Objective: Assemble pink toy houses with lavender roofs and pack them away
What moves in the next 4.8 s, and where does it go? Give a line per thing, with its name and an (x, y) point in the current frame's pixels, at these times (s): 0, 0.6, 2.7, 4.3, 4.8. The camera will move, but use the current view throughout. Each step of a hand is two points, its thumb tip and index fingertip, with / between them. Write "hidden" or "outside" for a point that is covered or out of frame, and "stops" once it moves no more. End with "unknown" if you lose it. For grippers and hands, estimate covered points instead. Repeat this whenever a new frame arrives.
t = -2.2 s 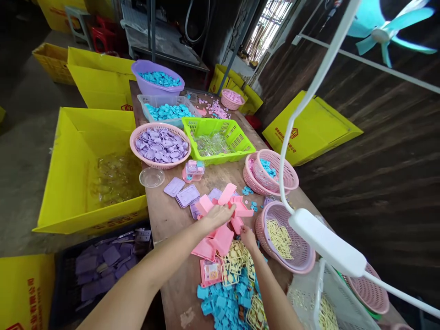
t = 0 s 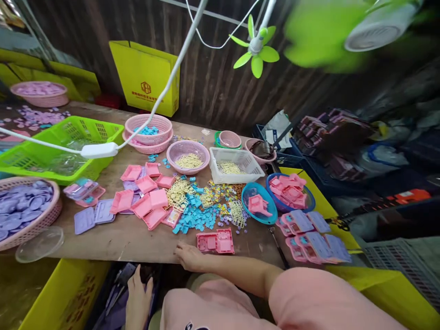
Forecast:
left hand: (149, 275)/(141, 265) outside unknown
right hand: (180, 260)/(174, 256) (161, 304)/(152, 309) unknown

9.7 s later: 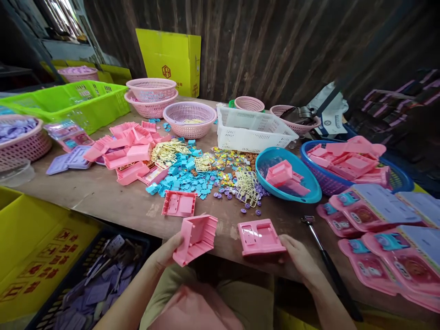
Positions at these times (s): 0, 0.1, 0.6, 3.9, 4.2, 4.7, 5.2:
pink ribbed house wall shell: (196, 239) (206, 236) (211, 233) (232, 215) (231, 222) (232, 237) (247, 234)
pink house front shell with door: (261, 238) (258, 240) (248, 244) (244, 226) (238, 241) (231, 258) (246, 255)
left hand: (181, 235)/(201, 230) (193, 228)/(211, 229) (212, 242)/(212, 206) (253, 254)/(223, 208) (233, 254)/(215, 210) unknown
right hand: (275, 233)/(274, 242) (271, 227)/(276, 225) (248, 260)/(247, 222) (223, 238)/(267, 212) (234, 251)/(253, 205) (230, 265)/(251, 221) (249, 258)/(262, 224)

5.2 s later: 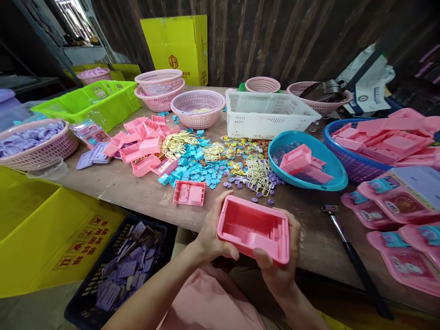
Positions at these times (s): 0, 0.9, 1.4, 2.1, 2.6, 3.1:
pink ribbed house wall shell: (254, 222) (235, 213) (235, 212) (229, 218) (236, 212) (236, 214)
pink house front shell with door: (252, 242) (239, 208) (239, 207) (232, 212) (239, 209) (239, 211)
small hammer with black handle: (350, 249) (286, 232) (284, 229) (300, 238) (280, 221) (274, 219)
right hand: (254, 246)/(270, 212) (283, 238)/(273, 216) (283, 240)/(274, 215) (295, 243)/(286, 218) (278, 232)/(268, 209) (272, 228)/(262, 207)

